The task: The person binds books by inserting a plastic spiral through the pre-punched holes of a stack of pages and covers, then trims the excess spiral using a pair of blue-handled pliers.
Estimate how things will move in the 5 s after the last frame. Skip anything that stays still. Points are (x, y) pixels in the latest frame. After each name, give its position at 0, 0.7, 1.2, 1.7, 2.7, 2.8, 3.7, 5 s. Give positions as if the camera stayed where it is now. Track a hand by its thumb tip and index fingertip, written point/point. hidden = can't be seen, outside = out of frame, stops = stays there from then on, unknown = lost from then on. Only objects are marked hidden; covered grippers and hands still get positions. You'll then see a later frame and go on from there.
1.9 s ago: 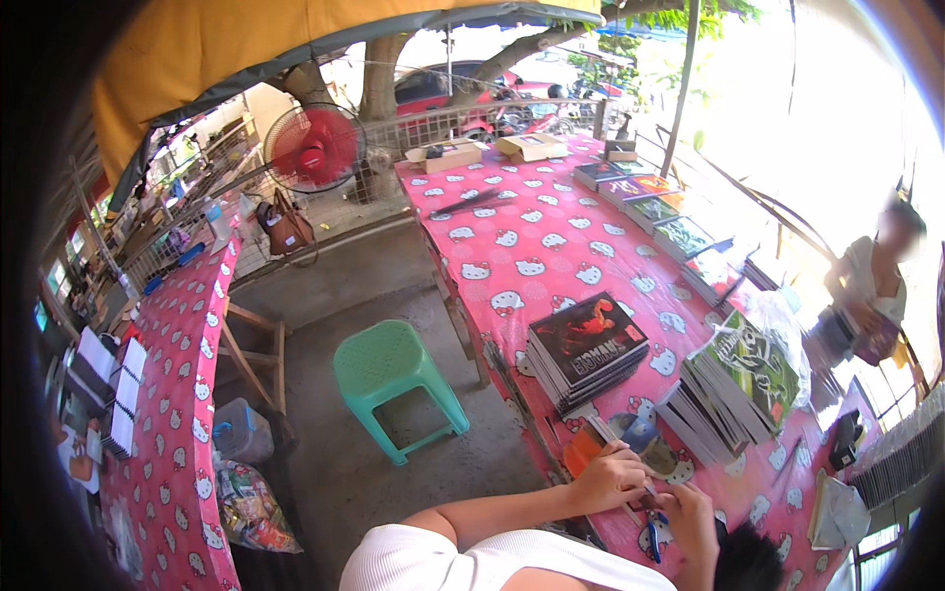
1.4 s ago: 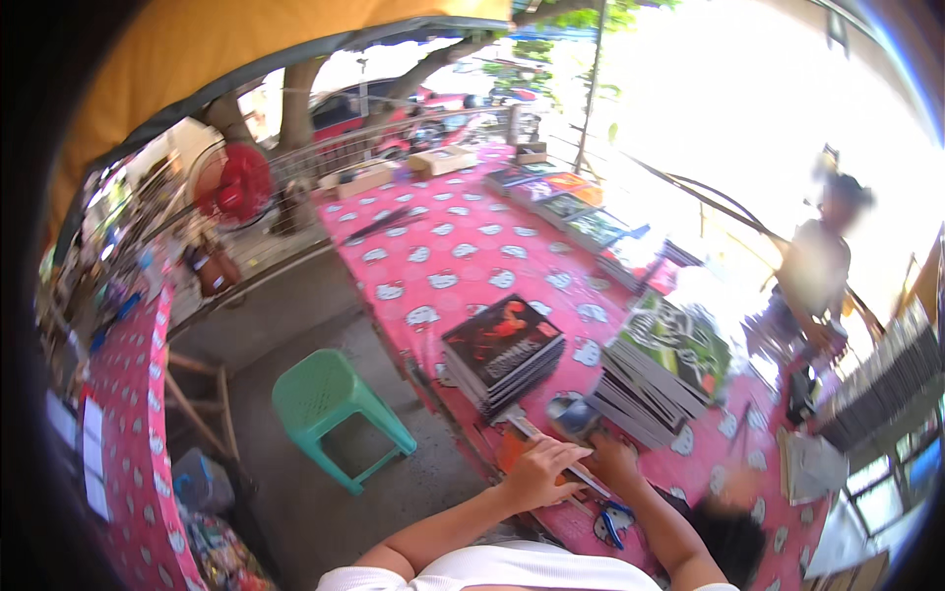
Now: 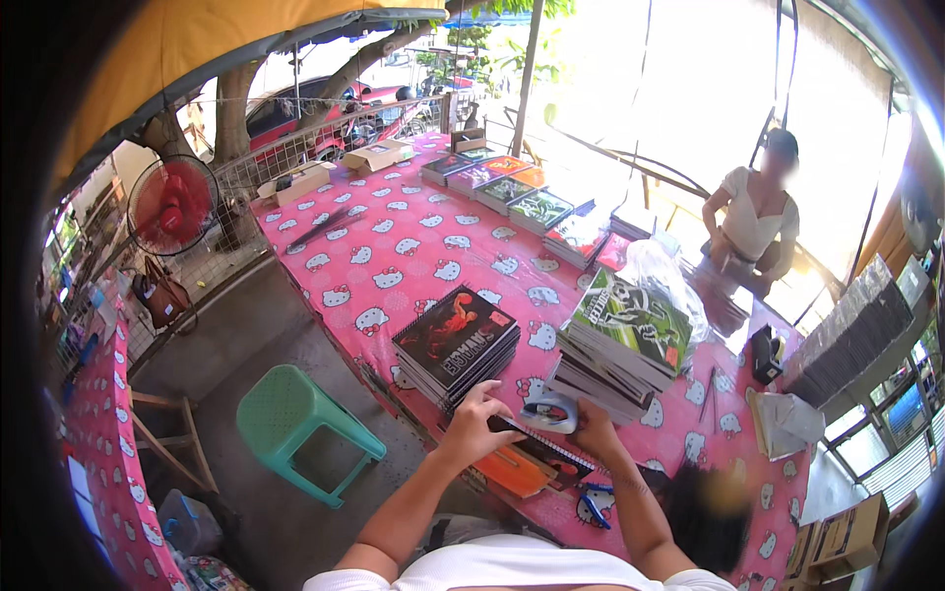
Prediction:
black notebook with red figure cover: (539, 448) (528, 448) (530, 442) (535, 402) (506, 436) (503, 434) (452, 336) (456, 331)
blue slipper: (549, 412) (557, 400) (554, 405) (576, 426) stops
blue-handled pliers: (594, 502) (594, 502) (594, 502) (590, 500) (575, 503) (584, 500) hidden hidden
left hand: (516, 432)/(508, 411) (483, 412)/(490, 397) (485, 406)/(489, 394) (525, 444)/(506, 433) (530, 466)/(525, 464) (537, 463)/(527, 459) (362, 494)/(339, 488) (277, 507)/(271, 501)
right hand: (563, 431)/(559, 399) (549, 418)/(539, 394) (572, 427)/(575, 407) (582, 514)/(602, 487) (561, 494)/(554, 493) (574, 508)/(579, 495) (503, 301)/(523, 285) (520, 304)/(533, 294)

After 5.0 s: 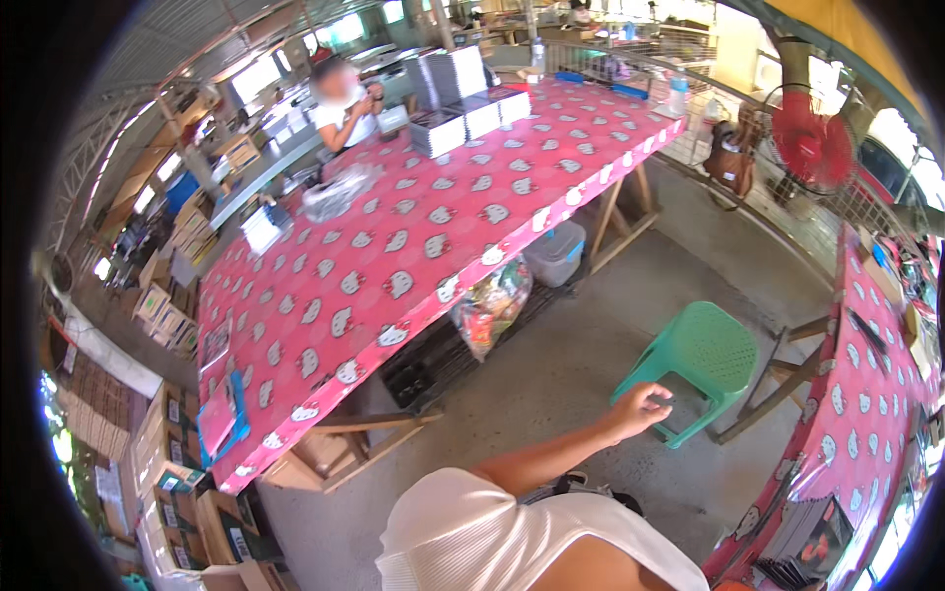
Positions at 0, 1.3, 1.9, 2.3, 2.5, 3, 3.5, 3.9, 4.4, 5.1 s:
left hand: (666, 409)/(665, 394) (663, 407)/(662, 395) (700, 464)/(700, 450) (715, 516)/(717, 499) (750, 563)/(745, 562) outside outside outside (775, 586)/(779, 579) outside

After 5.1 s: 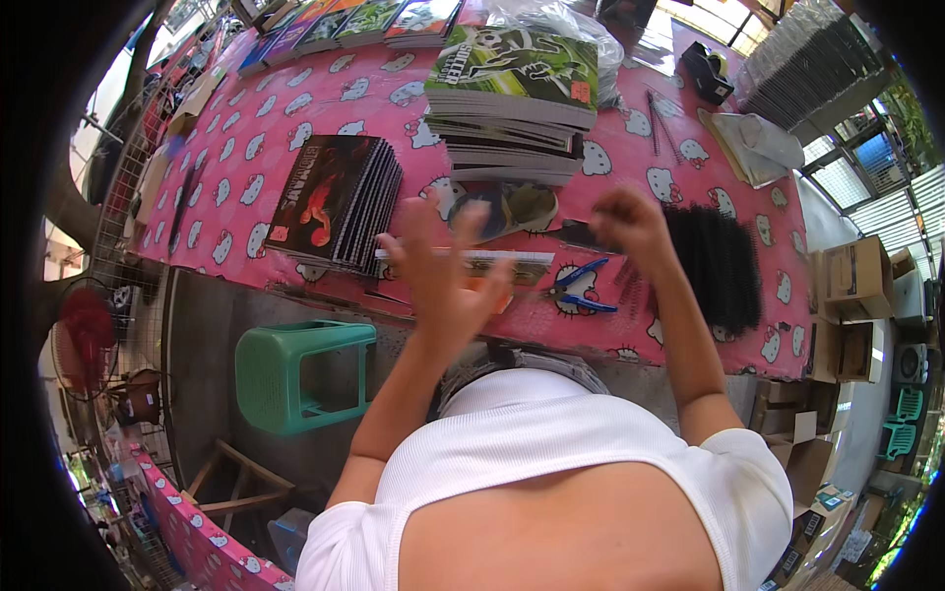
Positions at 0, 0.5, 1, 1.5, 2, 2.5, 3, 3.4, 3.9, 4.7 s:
green soccer notebook: (495, 263) (441, 256) (441, 274) (442, 271) (434, 262) (432, 257) (494, 245) (474, 256) stops
blue slipper: (509, 210) (509, 210) (509, 210) (509, 210) (509, 210) (509, 210) (509, 210) (509, 210) (580, 181) (501, 183)
black plastic spiral coil: (594, 226) (567, 280) (551, 278) (554, 277) (531, 260) (525, 252) (520, 247) (517, 243) (514, 238) (476, 243)
left hand: (493, 252)/(465, 207) (529, 256)/(525, 242) (521, 294)/(522, 281) (526, 289)/(521, 275) (517, 266)/(511, 251) (527, 263)/(520, 247) (529, 255)/(517, 241) (521, 255)/(502, 241) (515, 256)/(499, 230) (459, 259)/(423, 239)
right hand: (598, 218)/(599, 206) (561, 308)/(544, 236) (556, 288)/(547, 272) (556, 284)/(548, 272) (548, 266)/(553, 243) (549, 265)/(554, 239) (547, 222)/(547, 200) (528, 210)/(531, 190) (538, 207)/(533, 187) (506, 201)/(499, 170)

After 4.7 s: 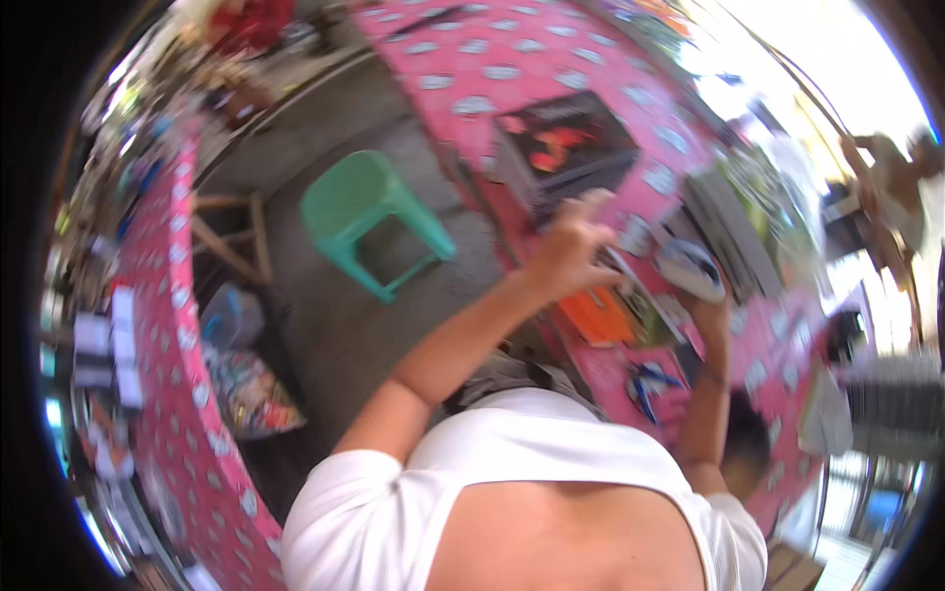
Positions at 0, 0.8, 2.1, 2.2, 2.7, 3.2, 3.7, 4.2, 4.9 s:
green soccer notebook: (638, 295) (622, 277) (639, 308) (643, 305) (636, 300) (637, 294) (707, 223) (625, 260) (621, 259)
blue slipper: (690, 270) (650, 269) (673, 289) (715, 308) (646, 251) (635, 243) stops
blue-handled pliers: (650, 387) (650, 387) (650, 387) (650, 387) (650, 387) (650, 387) (661, 391) (765, 385) (645, 362)
black plastic spiral coil: (642, 288) (628, 273) (643, 302) (644, 298) (635, 290) (642, 286) (697, 216) (649, 308) (657, 298)
left hand: (621, 284)/(614, 246) (629, 285)/(613, 251) (629, 299)/(631, 270) (628, 297)/(629, 266) (602, 257)/(603, 227) (591, 245)/(598, 219) (654, 241)/(642, 220) (615, 327)/(619, 310) (616, 311)/(628, 305)
right hand: (674, 283)/(691, 260) (623, 296)/(706, 277) (677, 307)/(688, 289) (671, 302)/(682, 280) (653, 275)/(663, 241) (650, 277)/(662, 251) (642, 404)/(670, 384) (765, 384)/(777, 377) (623, 367)/(648, 335)

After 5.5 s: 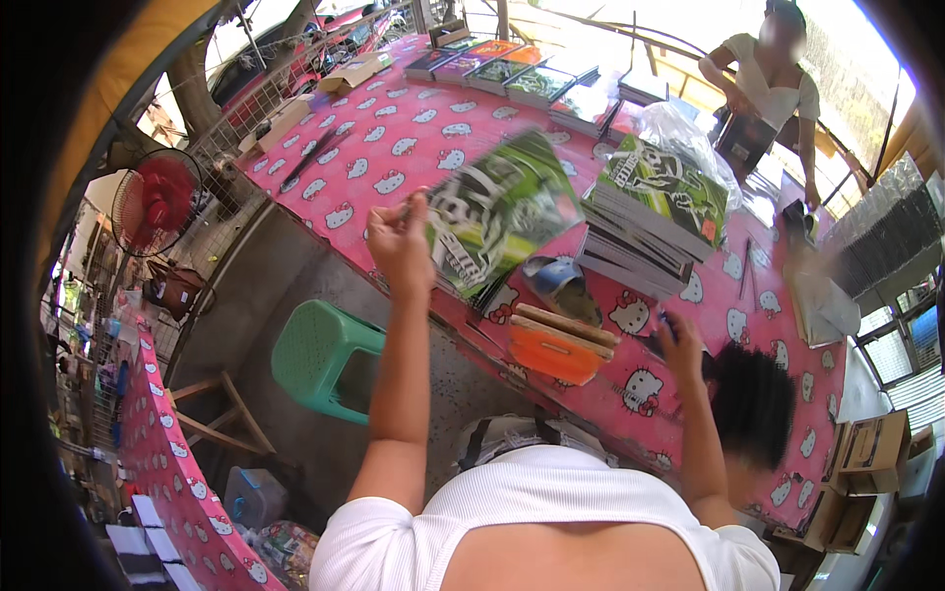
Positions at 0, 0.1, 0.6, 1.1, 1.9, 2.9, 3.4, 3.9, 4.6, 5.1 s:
green soccer notebook: (499, 211) (463, 217) stops
green soccer notebook: (661, 189) (661, 189) (663, 191) (590, 284) (571, 335) (547, 322) stops
blue-handled pliers: (669, 325) (648, 339) (654, 347) stops
left hand: (425, 199)/(411, 214) (396, 204)/(386, 219) (441, 220)/(419, 212) (538, 260)/(537, 251) (547, 347)/(502, 295) (628, 350)/(621, 341) (627, 354)/(621, 343) (630, 349)/(622, 341) (628, 347)/(621, 337) (608, 348)/(608, 334)
right hand: (652, 331)/(658, 318) (640, 340)/(651, 324) (648, 223)/(645, 208) (641, 324)/(654, 301) (600, 377)/(633, 336) (639, 351)/(639, 339) (634, 346)/(630, 338) (636, 346)/(634, 342) (637, 354)/(634, 340) (639, 348)/(642, 336)

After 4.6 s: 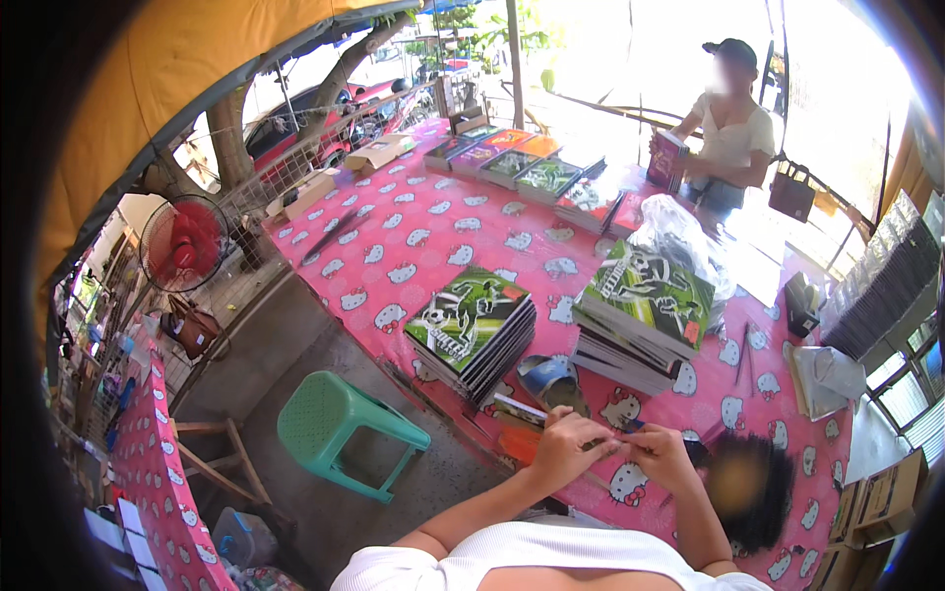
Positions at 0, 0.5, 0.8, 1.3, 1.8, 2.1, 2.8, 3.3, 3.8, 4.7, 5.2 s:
green soccer notebook: (539, 418) (538, 419) (538, 419) (539, 421) (552, 426) (558, 429) (576, 433) (575, 432) (576, 424) (543, 409) (530, 410)
blue slipper: (552, 383) (552, 383) (552, 383) (552, 383) (546, 377) (637, 383) (658, 394) (606, 398) (558, 388) (538, 383) hidden
blue-handled pliers: (635, 428) (635, 428) (635, 428) (635, 428) (635, 428) (635, 428) (635, 428) (635, 428) (635, 428) (635, 428) (610, 469)
black plastic spiral coil: (620, 439) (610, 438) (610, 437) (605, 439) (594, 438) (593, 435) (584, 424) (578, 423) (571, 411) (546, 397) (575, 426)
left hand: (613, 443)/(607, 434) (594, 444)/(594, 431) (595, 443)/(595, 431) (598, 448)/(598, 425) (594, 446)/(593, 425) (588, 441)/(581, 426) (571, 425)/(557, 404) (560, 425)/(549, 405) (540, 410)/(523, 384) (517, 399)/(506, 389) (559, 454)/(553, 442)
right hand: (624, 450)/(620, 436) (625, 444)/(627, 433) (624, 442)/(628, 433) (613, 443)/(625, 435) (562, 407)/(573, 392) (621, 412)/(622, 390) (632, 421)/(624, 388) (611, 414)/(603, 385) (587, 404)/(572, 370) (631, 430)/(642, 402) (614, 484)/(626, 456)

